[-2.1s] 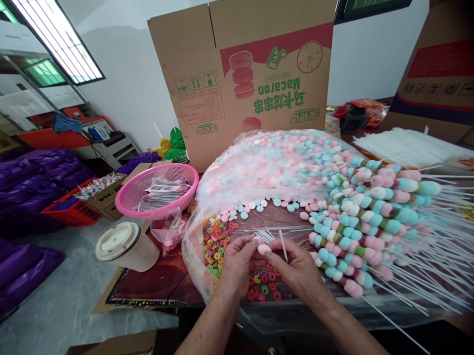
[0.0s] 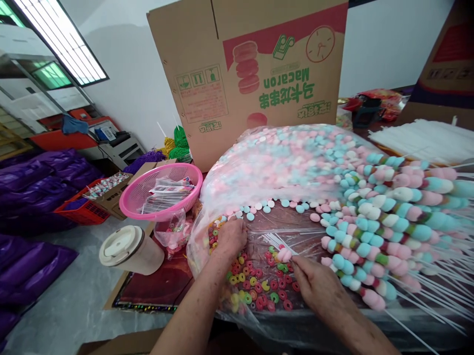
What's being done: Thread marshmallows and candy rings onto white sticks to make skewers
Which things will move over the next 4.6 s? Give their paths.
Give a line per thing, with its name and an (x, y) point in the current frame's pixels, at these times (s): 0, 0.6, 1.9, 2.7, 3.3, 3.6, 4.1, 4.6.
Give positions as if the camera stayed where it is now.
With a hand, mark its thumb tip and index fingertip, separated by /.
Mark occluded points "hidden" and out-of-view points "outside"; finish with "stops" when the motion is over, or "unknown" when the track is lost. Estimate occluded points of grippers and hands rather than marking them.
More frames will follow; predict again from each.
white skewer stick: (285, 254) (267, 255) (271, 256) (264, 225) (273, 264) (273, 261) (272, 267) (267, 266)
pink marshmallow: (284, 254) (276, 261) (271, 259) (265, 226) (283, 272) (282, 270) (274, 271) (272, 271)
blue and white marshmallow: hidden hidden hidden (255, 234) (253, 245) (254, 247) (265, 252) (260, 256)
left hand: (244, 230)/(247, 231) (251, 248)/(254, 246) (267, 249)/(266, 250) (254, 229)/(256, 229) (259, 248)/(253, 242) (258, 251)/(257, 244) (263, 259)/(263, 246) (257, 238)/(265, 250)
right hand: (295, 264)/(284, 266) (292, 275)/(279, 271) (281, 264)/(271, 268) (257, 232)/(253, 232) (292, 278)/(287, 290) (302, 290)/(288, 287) (287, 288)/(276, 286) (284, 287)/(276, 293)

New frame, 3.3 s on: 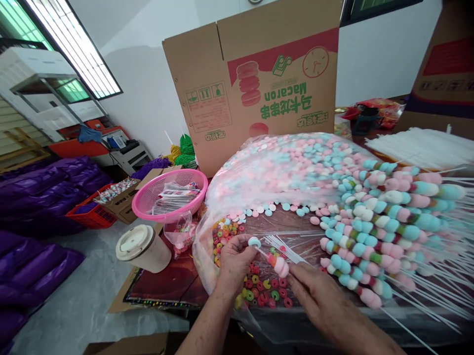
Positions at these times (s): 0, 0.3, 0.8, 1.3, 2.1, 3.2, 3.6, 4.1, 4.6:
white skewer stick: (273, 259) (273, 260) (273, 265) (267, 263) (276, 259) (280, 263) (276, 271) (274, 258) (246, 211)
pink marshmallow: (281, 267) (282, 268) (274, 269) (272, 269) (279, 264) (287, 270) (284, 277) (278, 263) (252, 213)
blue and white marshmallow: (254, 243) (255, 245) (265, 250) (260, 254) (274, 256) (275, 257) (270, 266) (269, 253) (244, 209)
left hand: (259, 245)/(254, 240) (259, 249)/(258, 242) (264, 256)/(263, 245) (257, 236)/(265, 247) (264, 243)/(270, 245) (253, 256)/(256, 254) (251, 252)/(251, 252) (260, 248)/(265, 246) (234, 218)/(237, 214)
right hand: (289, 272)/(285, 284) (300, 285)/(287, 284) (286, 284)/(277, 283) (283, 283)/(276, 289) (286, 273)/(275, 273) (291, 280)/(287, 291) (293, 285)/(289, 299) (287, 271)/(278, 274) (249, 213)/(251, 211)

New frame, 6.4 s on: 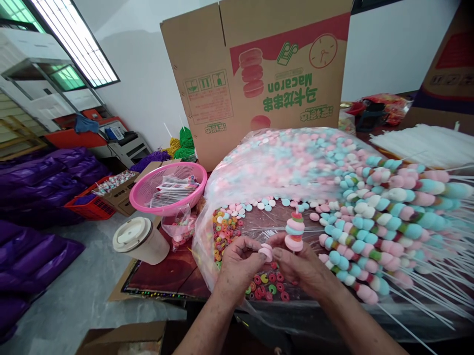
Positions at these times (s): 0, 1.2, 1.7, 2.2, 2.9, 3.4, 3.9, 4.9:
white skewer stick: (295, 232) (275, 260) (270, 261) (267, 265) (256, 260) (262, 261) (263, 239) (265, 208)
pink marshmallow: (294, 243) (288, 273) (279, 271) (277, 275) (266, 272) (268, 269) hidden hidden
blue and white marshmallow: (295, 227) (272, 257) (268, 257) (264, 262) (254, 257) (260, 258) hidden hidden
pink marshmallow: (266, 252) (252, 242) (255, 244) (252, 250) (244, 245) (257, 246) hidden hidden
left hand: (274, 252)/(261, 253) (256, 243)/(252, 236) (255, 254)/(258, 239) (250, 234)/(259, 246) (243, 229)/(246, 236) (258, 231)/(260, 244) (255, 238)/(253, 236) (246, 219)/(251, 216)
right hand: (271, 249)/(267, 248) (295, 278)/(293, 295) (293, 282)/(286, 292) (289, 286)/(283, 296) (275, 282)/(269, 295) (284, 296)/(270, 279) (402, 259)/(391, 254) (259, 211)/(263, 212)

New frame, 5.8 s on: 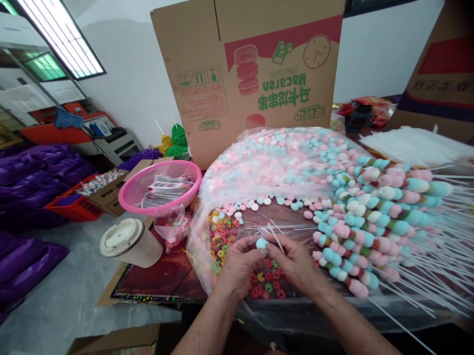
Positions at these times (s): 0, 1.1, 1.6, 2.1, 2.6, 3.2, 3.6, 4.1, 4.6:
white skewer stick: (278, 242) (268, 254) (272, 247) (263, 249) (260, 256) (261, 254) (261, 257) (261, 254) (264, 263)
blue marshmallow: (262, 245) (257, 246) (270, 247) (264, 250) (262, 257) (263, 256) (261, 257) (264, 256) (264, 263)
left hand: (268, 249)/(263, 240) (259, 254)/(261, 243) (239, 223)/(242, 223) (250, 237)/(247, 235) (247, 249)/(249, 243) (256, 249)/(254, 246) (253, 248)/(251, 239) (245, 241)/(243, 236) (251, 261)/(259, 252)
right hand: (269, 244)/(261, 234) (285, 271)/(274, 266) (281, 254)/(274, 256) (280, 262)/(270, 261) (270, 263)/(268, 277) (277, 265)/(263, 259) (274, 267)/(265, 271) (274, 266)/(267, 270) (278, 277)/(270, 285)

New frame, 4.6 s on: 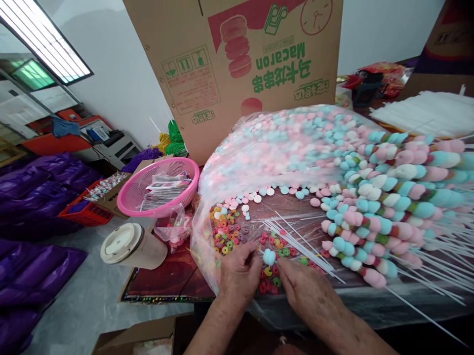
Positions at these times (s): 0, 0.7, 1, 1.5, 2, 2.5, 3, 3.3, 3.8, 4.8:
white skewer stick: (270, 257) (281, 249) (281, 248) (252, 192) (255, 201) (248, 208) (256, 227) (262, 227) (272, 246) (256, 248)
blue marshmallow: (269, 257) (283, 250) (282, 248) (253, 192) (255, 201) (249, 208) (259, 229) (264, 229) (277, 249) (260, 252)
white marshmallow: hidden hidden (244, 206) (244, 203) (239, 221) (236, 230) (255, 242) (254, 241) (255, 240) (248, 242)
left hand: (255, 258)/(263, 248) (266, 235)/(265, 237) (274, 245)/(276, 242) (247, 206)/(248, 207) (238, 221)/(238, 219) (237, 227)/(235, 227) (254, 233)/(258, 234) (263, 242)/(260, 234) (257, 245)/(259, 234) (245, 226)/(251, 228)
right hand: (285, 271)/(278, 279) (298, 263)/(290, 268) (292, 258)/(285, 264) (254, 196)/(256, 196) (261, 206)/(260, 207) (253, 213)/(254, 217) (262, 237)/(258, 244) (270, 240)/(265, 246) (296, 261)/(283, 259) (273, 262)/(265, 270)

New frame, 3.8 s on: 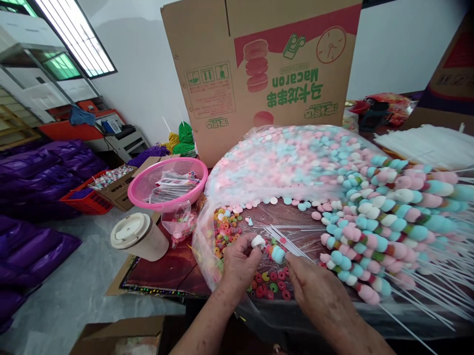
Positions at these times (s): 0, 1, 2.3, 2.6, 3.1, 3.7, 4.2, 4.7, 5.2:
white skewer stick: (273, 250) (258, 250) (269, 251) (274, 252) (266, 259) (266, 260) (282, 254) stops
blue marshmallow: (278, 254) (261, 254) (275, 256) (280, 258) (272, 264) (272, 266) (289, 260) stops
white marshmallow: (258, 243) (253, 242) (263, 245) (268, 246) (260, 253) (259, 254) (276, 248) stops
left hand: (259, 248)/(261, 238) (250, 227)/(255, 230) (238, 231)/(241, 232) (238, 230)/(240, 232) (254, 245)/(251, 244) (248, 241)/(246, 242) (257, 236)/(258, 235) (243, 241)/(245, 243) (241, 242)/(241, 245)
right hand: (295, 267)/(283, 265) (273, 265)/(264, 272) (285, 265)/(281, 276) (290, 265)/(287, 279) (281, 273)/(278, 284) (283, 275)/(278, 287) (298, 268)/(294, 279) stops

